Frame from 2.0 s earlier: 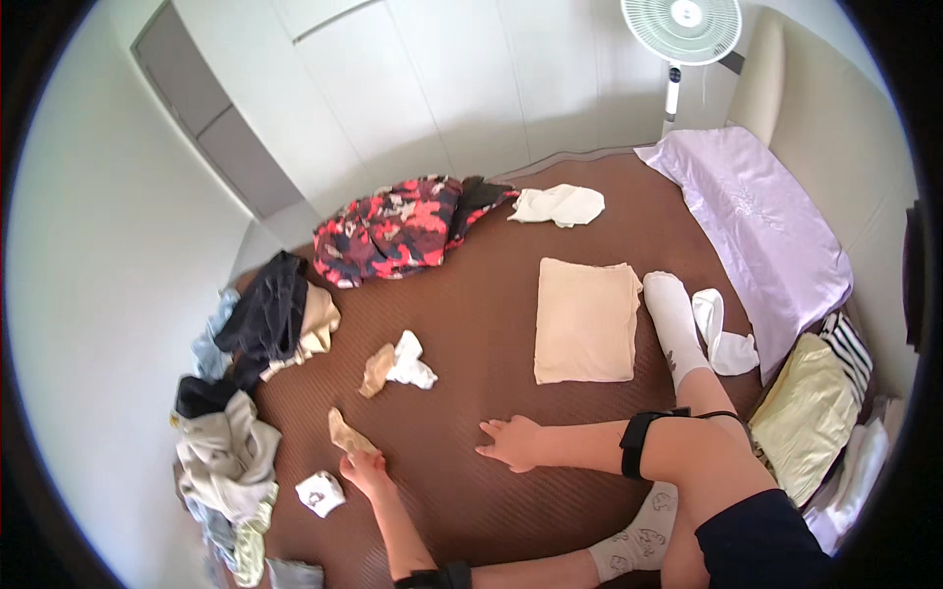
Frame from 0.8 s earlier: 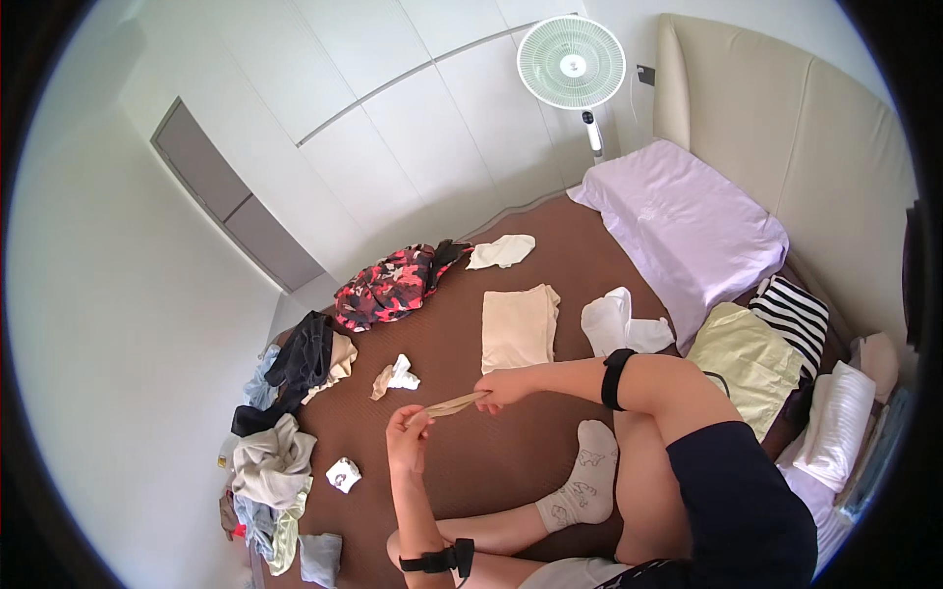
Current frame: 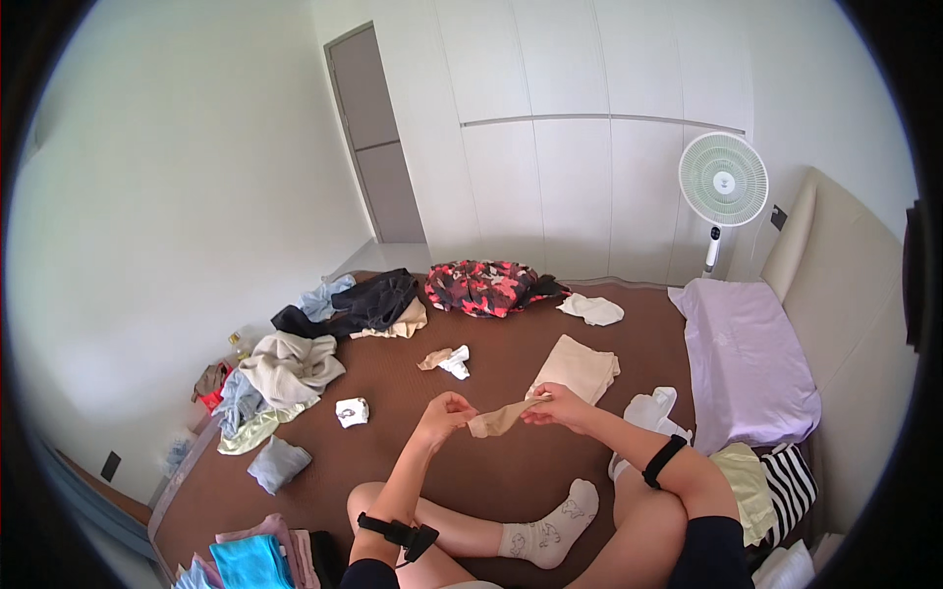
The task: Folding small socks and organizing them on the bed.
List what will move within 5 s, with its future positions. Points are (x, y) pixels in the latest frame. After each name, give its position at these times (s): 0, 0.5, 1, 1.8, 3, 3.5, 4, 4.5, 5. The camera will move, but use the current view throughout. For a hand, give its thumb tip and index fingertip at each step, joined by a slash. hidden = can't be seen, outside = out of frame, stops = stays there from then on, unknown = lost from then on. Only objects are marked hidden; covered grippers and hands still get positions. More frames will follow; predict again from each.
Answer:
beige sheer sock: (502, 417) (511, 422) (497, 377) (562, 368) (459, 439) (467, 442) (470, 444) (463, 446) (471, 438)
left hand: (473, 412)/(469, 409) (465, 430)/(477, 428) (446, 375)/(449, 372) (491, 387)/(492, 379) (415, 441)/(417, 442) (439, 447)/(428, 451) (439, 452)/(432, 454) (431, 453)/(425, 458) (416, 509)/(421, 494)
right hand: (530, 407)/(530, 402) (545, 415)/(539, 404) (549, 372)/(544, 380) (641, 339)/(637, 340) (494, 428)/(494, 425) (490, 417)/(496, 423) (493, 426)/(497, 425) (496, 438)/(495, 435) (497, 430)/(504, 430)

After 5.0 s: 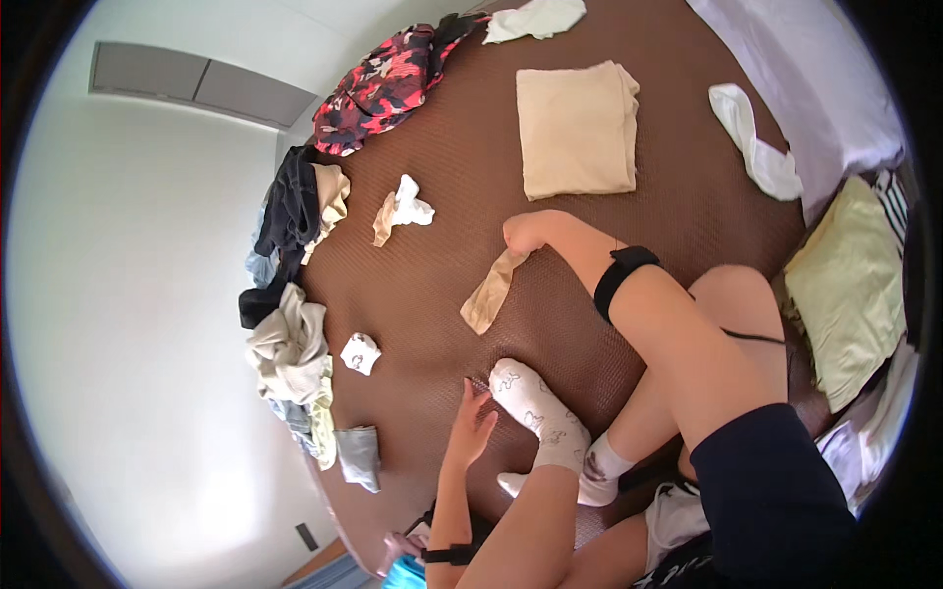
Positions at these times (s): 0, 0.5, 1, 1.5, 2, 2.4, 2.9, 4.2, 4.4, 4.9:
beige sheer sock: (494, 289) (485, 287) (497, 276) (536, 236) (513, 260) (628, 135) (652, 41) (507, 213) (463, 267) (524, 300)
left hand: (493, 414)/(487, 391) (497, 421)/(484, 397) (500, 422)/(488, 397) (498, 414)/(487, 390) (484, 428)/(481, 410) (423, 436)/(414, 414) (388, 484)/(378, 464) (473, 252)/(449, 232) (441, 274)/(436, 257) (399, 263)/(386, 239)
right hand: (519, 256)/(527, 252) (502, 263)/(504, 239) (526, 253)/(524, 244) (547, 224)/(534, 220) (518, 259)/(513, 259) (629, 133)/(619, 129) outside (521, 215)/(497, 216) (473, 270)/(451, 272) (575, 330)/(564, 328)

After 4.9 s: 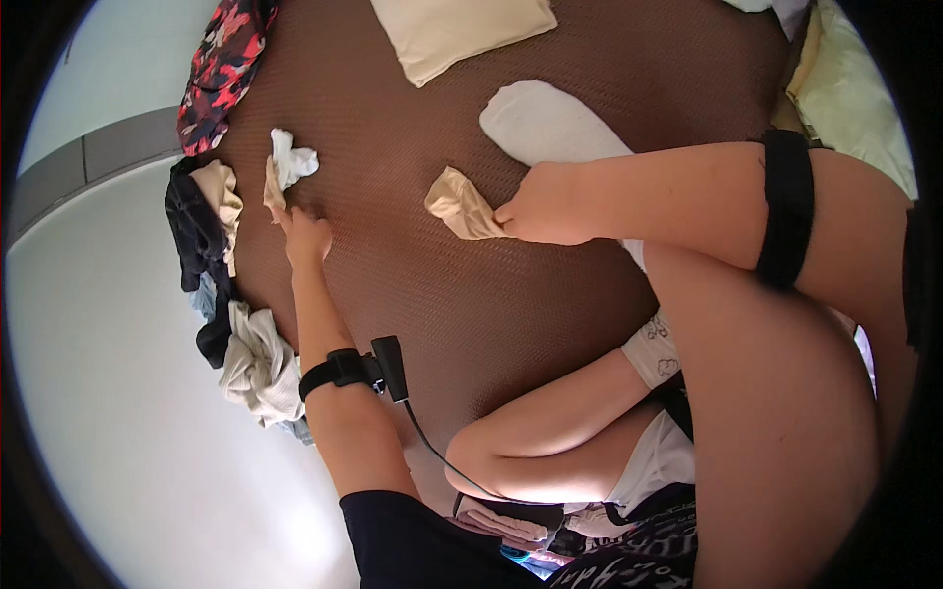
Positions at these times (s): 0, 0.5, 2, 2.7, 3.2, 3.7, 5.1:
beige sheer sock: (466, 206) (462, 194) (457, 195) hidden hidden (362, 261) (398, 267)
beige sheer sock: (273, 186) (302, 231) (379, 215) hidden hidden hidden (381, 215)
left hand: (316, 224)/(293, 205) (369, 253)/(332, 237) (413, 250)/(387, 233) (377, 269)/(362, 252) (358, 294)/(372, 255) (328, 311)/(330, 303) (361, 303)/(356, 291)
right hand: (545, 220)/(530, 222) (524, 184)/(495, 194) (517, 216)/(493, 228) (376, 289)/(363, 290) (348, 293)/(333, 288) (360, 248)/(353, 235) (414, 225)/(411, 227)

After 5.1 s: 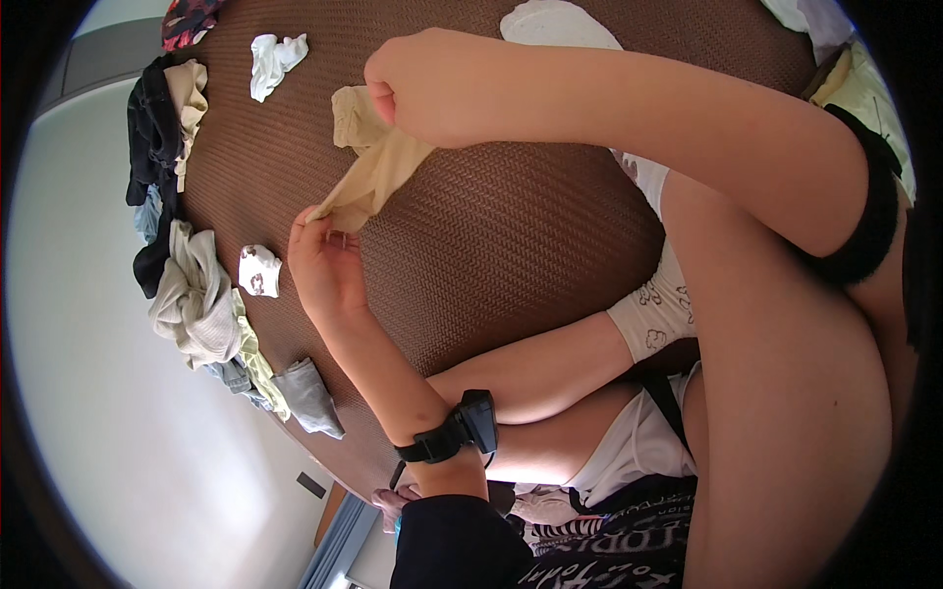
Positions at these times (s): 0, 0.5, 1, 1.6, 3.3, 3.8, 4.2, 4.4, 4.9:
beige sheer sock: (376, 174) (360, 162) (415, 209) (415, 208) (417, 158) (403, 176) (413, 174) (409, 176) (394, 205)
left hand: (320, 218)/(315, 204) (305, 214)/(301, 203) (377, 232)/(364, 205) (373, 229)/(366, 219) (409, 186)/(403, 178) (447, 203)/(436, 183) (455, 215)/(438, 197) (458, 207)/(443, 187) (472, 235)/(473, 216)
right hand: (414, 115)/(408, 118) (396, 98)/(390, 91) (479, 174)/(452, 159) (509, 194)/(491, 180) (518, 185)/(457, 138) (501, 198)/(441, 173) (517, 190)/(454, 169) (515, 192)/(454, 167) (482, 205)/(479, 198)

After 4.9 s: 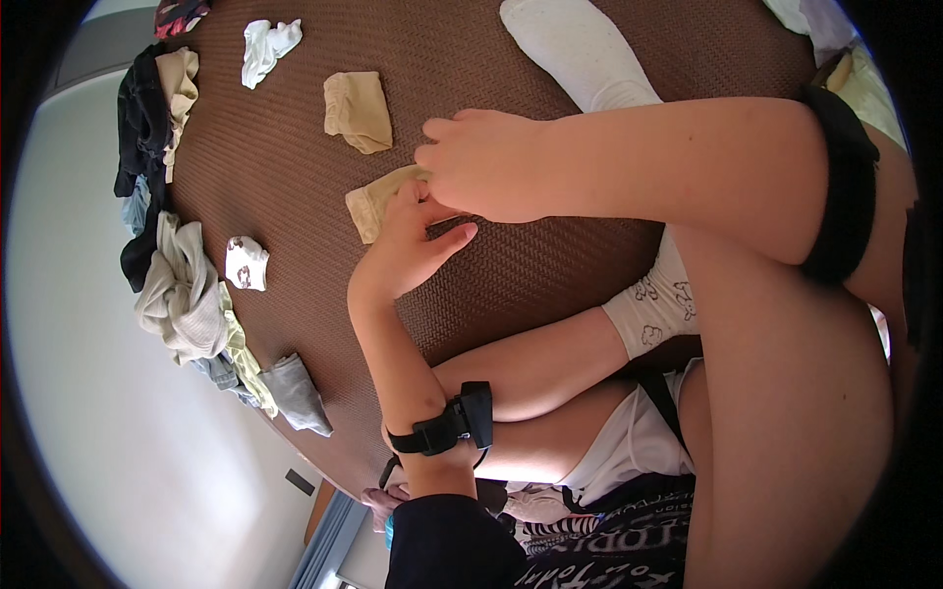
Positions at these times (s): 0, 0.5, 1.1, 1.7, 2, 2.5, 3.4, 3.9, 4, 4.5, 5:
beige sheer sock: (387, 194) (439, 194) (445, 187) (416, 162) (426, 163) (426, 163) (426, 163) (426, 163) (426, 163) (426, 163) (421, 171)
beige sheer sock: (357, 110) (357, 110) (357, 110) (357, 110) (355, 105) (321, 138) (367, 122) (364, 135) (355, 130) (394, 101) (394, 101)
left hand: (465, 228)/(466, 209) (417, 186)/(412, 166) (402, 189)/(395, 174) (371, 174)/(356, 168) (399, 158)/(364, 129) (266, 206)/(283, 163) (329, 176)/(349, 161) (313, 186)/(316, 179) (298, 187)/(302, 175) (352, 191)/(315, 188) (363, 198)/(365, 201)
right hand: (477, 198)/(474, 191) (520, 224)/(527, 216) (569, 210)/(558, 191) (510, 171)/(504, 151) (423, 126)/(429, 114) (344, 118)/(397, 122) (374, 35)/(375, 61) (401, 79)/(392, 86) (395, 82)/(388, 75) (451, 108)/(475, 80) (488, 159)/(498, 139)

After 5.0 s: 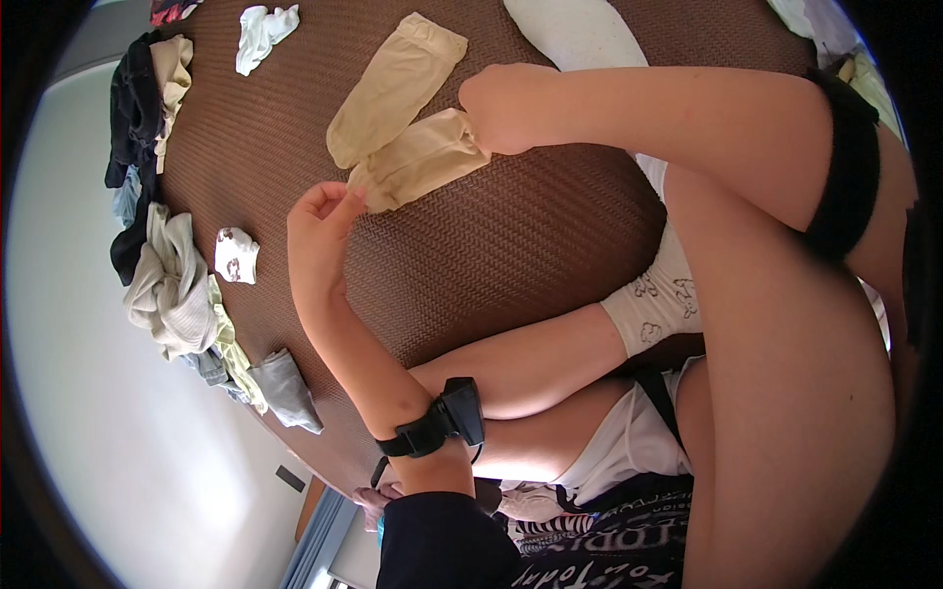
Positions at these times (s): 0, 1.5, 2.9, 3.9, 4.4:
beige sheer sock: (420, 158) (295, 160) (330, 121) (393, 149) (372, 175)
left hand: (357, 188)/(358, 191) (206, 242)/(213, 203) (241, 211)/(236, 204) (358, 184)/(343, 171) (333, 169)/(332, 158)
right hand: (488, 149)/(497, 129) (380, 111)/(373, 83) (383, 24)/(367, 29) (356, 59)/(337, 73) (335, 125)/(300, 123)

